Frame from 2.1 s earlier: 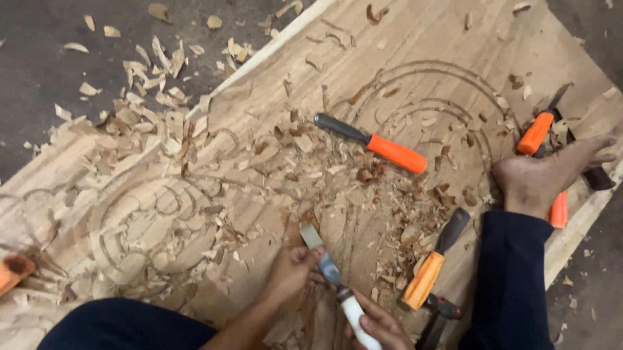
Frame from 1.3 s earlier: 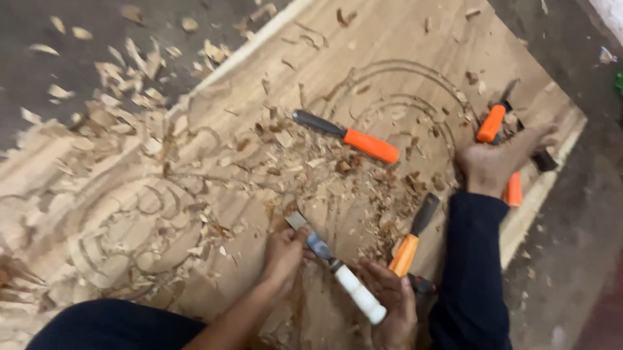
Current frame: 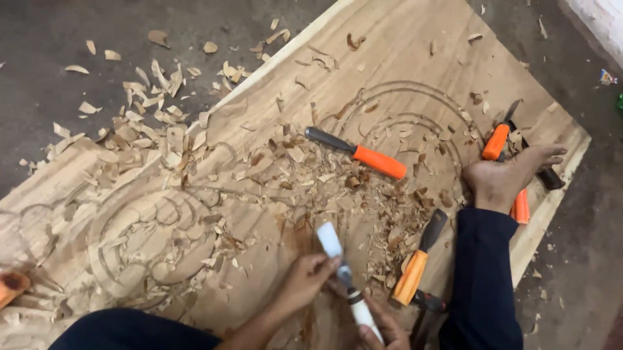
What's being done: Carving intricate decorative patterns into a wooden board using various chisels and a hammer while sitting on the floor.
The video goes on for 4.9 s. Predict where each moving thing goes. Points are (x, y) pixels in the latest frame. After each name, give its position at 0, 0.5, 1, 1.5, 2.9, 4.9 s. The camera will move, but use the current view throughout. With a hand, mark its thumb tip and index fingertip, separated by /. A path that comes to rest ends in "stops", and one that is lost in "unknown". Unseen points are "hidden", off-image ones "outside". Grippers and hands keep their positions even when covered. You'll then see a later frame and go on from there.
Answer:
white-handled flat chisel: (351, 291) (344, 279) (351, 275) (372, 279) (344, 284) (331, 279)
left hand: (336, 261)/(341, 269) (324, 250)/(330, 261) (327, 248)/(330, 257) (334, 254)/(341, 265) (317, 255)/(324, 265) (308, 252)/(313, 260)
right hand: (362, 325)/(368, 295) (360, 304)/(355, 280) (405, 305)/(394, 287) (376, 318)/(380, 290) (365, 304)/(352, 280) unknown

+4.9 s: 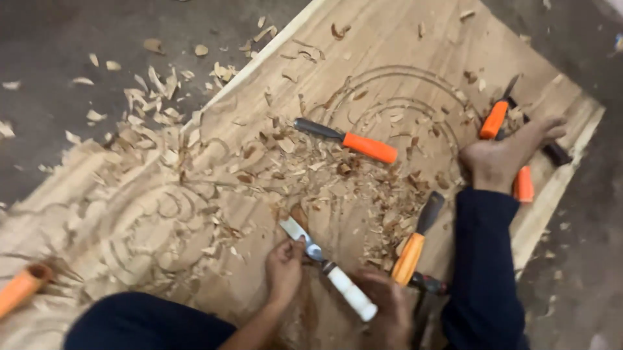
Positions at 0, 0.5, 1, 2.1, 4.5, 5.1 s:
white-handled flat chisel: (326, 266) (321, 273) (302, 278) (309, 281) (292, 268) (375, 273)
left hand: (301, 242)/(308, 250) (302, 242)/(306, 251) (286, 244)/(293, 251) (298, 250)/(303, 261) (291, 225)/(295, 242) (326, 285)/(320, 282)

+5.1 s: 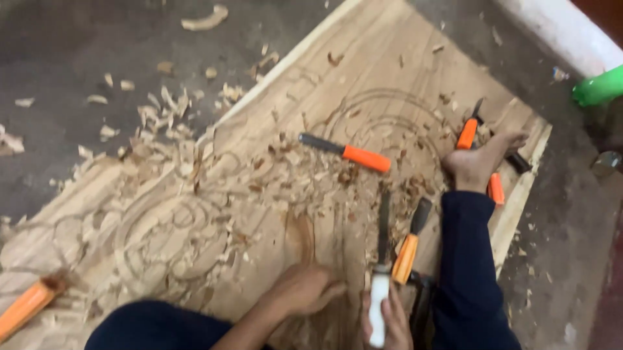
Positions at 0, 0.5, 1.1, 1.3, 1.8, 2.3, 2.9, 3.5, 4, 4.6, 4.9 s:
white-handled flat chisel: (381, 269) (342, 268) (340, 266) (338, 267) (315, 273) (300, 271) (298, 263) (293, 262) (290, 259) (306, 278) (318, 269)
left hand: (341, 280)/(333, 279) (300, 221)/(297, 205) (283, 185)/(280, 170) (295, 192)/(290, 167) (310, 237)/(303, 248) (304, 228)/(298, 238) (306, 237)/(301, 247) (306, 226)/(302, 236) (306, 225)/(301, 235) (328, 248)/(324, 259) (329, 250)/(323, 259)
right hand: (389, 298)/(381, 276) (343, 297)/(350, 273) (338, 292)/(345, 272) (338, 293)/(345, 272) (321, 300)/(322, 279) (296, 300)/(302, 279) (507, 132)/(513, 151) (508, 131)/(540, 146) (472, 142)/(537, 149) (461, 126)/(525, 136) (462, 130)/(524, 134)

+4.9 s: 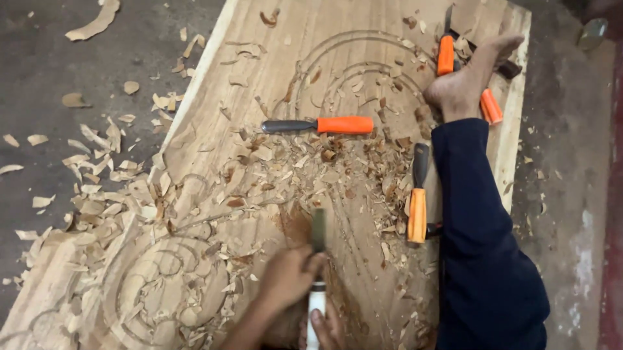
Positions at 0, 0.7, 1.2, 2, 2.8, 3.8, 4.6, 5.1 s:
white-handled flat chisel: (317, 282) (295, 281) (268, 277) (339, 284) (323, 281) (321, 277) (339, 299) (327, 275)
left hand: (323, 259)/(320, 267) (296, 251)/(298, 261) (285, 240)/(278, 251) (304, 259)/(295, 262) (303, 244)/(314, 254) (301, 239)/(311, 253) (335, 259)/(346, 261) (310, 246)/(321, 245)
right hand: (432, 70)/(505, 55) (454, 52)/(506, 39) (441, 83)/(502, 45) (335, 315)/(344, 282) (331, 315)/(332, 277) (359, 325)/(348, 297) outside/(353, 325) (335, 319)/(340, 280)

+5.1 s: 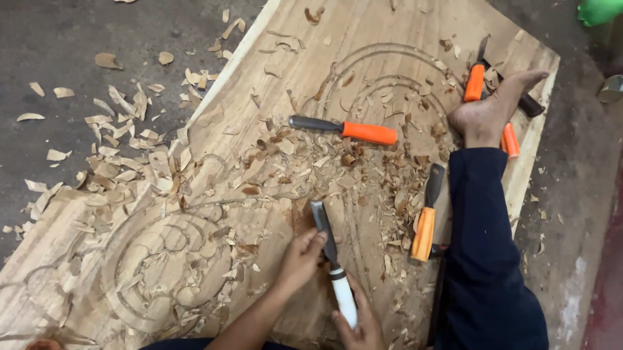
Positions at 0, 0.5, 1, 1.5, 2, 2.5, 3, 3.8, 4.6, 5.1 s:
white-handled flat chisel: (335, 267) (333, 263) (334, 262) (339, 261) (359, 258) (353, 249) (338, 263) (379, 265) stops
wide gouge with yellow-orange handle: (428, 211) (428, 211) (428, 211) (428, 211) (428, 211) (428, 211) (428, 211) (428, 211) (411, 237) (255, 203)
red and black ball-peen hammer: (438, 287) (438, 287) (438, 287) (438, 287) (438, 287) (438, 287) (438, 287) (438, 287) (434, 278) (431, 274)
left hand: (323, 236)/(333, 237) (315, 233)/(326, 244) (314, 230)/(324, 239) (314, 222)/(322, 231) (342, 245)/(343, 257) (282, 233)/(293, 213) (294, 230)/(290, 232) (283, 250)/(277, 246) (405, 316)/(430, 282) (304, 204)/(285, 195)
right hand: (336, 311)/(347, 274) (340, 302)/(344, 273) (341, 297)/(344, 269) (392, 297)/(382, 274) (365, 295)/(379, 264) (350, 285)/(364, 255) (351, 291)/(340, 269) (378, 271)/(403, 251) (433, 280)/(435, 254) (418, 302)/(441, 259)

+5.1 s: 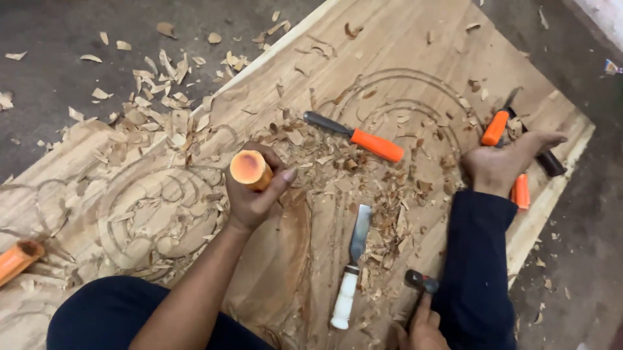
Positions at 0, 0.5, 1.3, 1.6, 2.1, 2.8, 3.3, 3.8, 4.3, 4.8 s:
wide gouge with yellow-orange handle: (253, 172) (269, 178) (301, 164) (311, 147) (285, 181) (283, 213) (298, 214) (274, 286) (231, 264) (224, 270)
red and black ball-peen hammer: (417, 306) (424, 304) (356, 181) (374, 241) (504, 251) (377, 233) (386, 254) (396, 269) (404, 276) (403, 270)
left hand: (290, 175)/(276, 163) (299, 184)/(287, 182) (325, 171)/(321, 165) (330, 157)/(325, 154) (310, 182)/(302, 183) (311, 194)/(304, 185) (321, 200)/(311, 201) (311, 268)/(304, 263) (265, 278)/(277, 246) (364, 153)/(368, 131)
right hand: (397, 333)/(430, 294) (406, 323)/(419, 301) (362, 206)/(372, 192) (362, 253)/(366, 241) (448, 260)/(458, 233) (358, 242)/(365, 222) (362, 248)/(370, 224) (378, 279)/(381, 256) (386, 270)/(389, 269) (385, 266)/(389, 266)

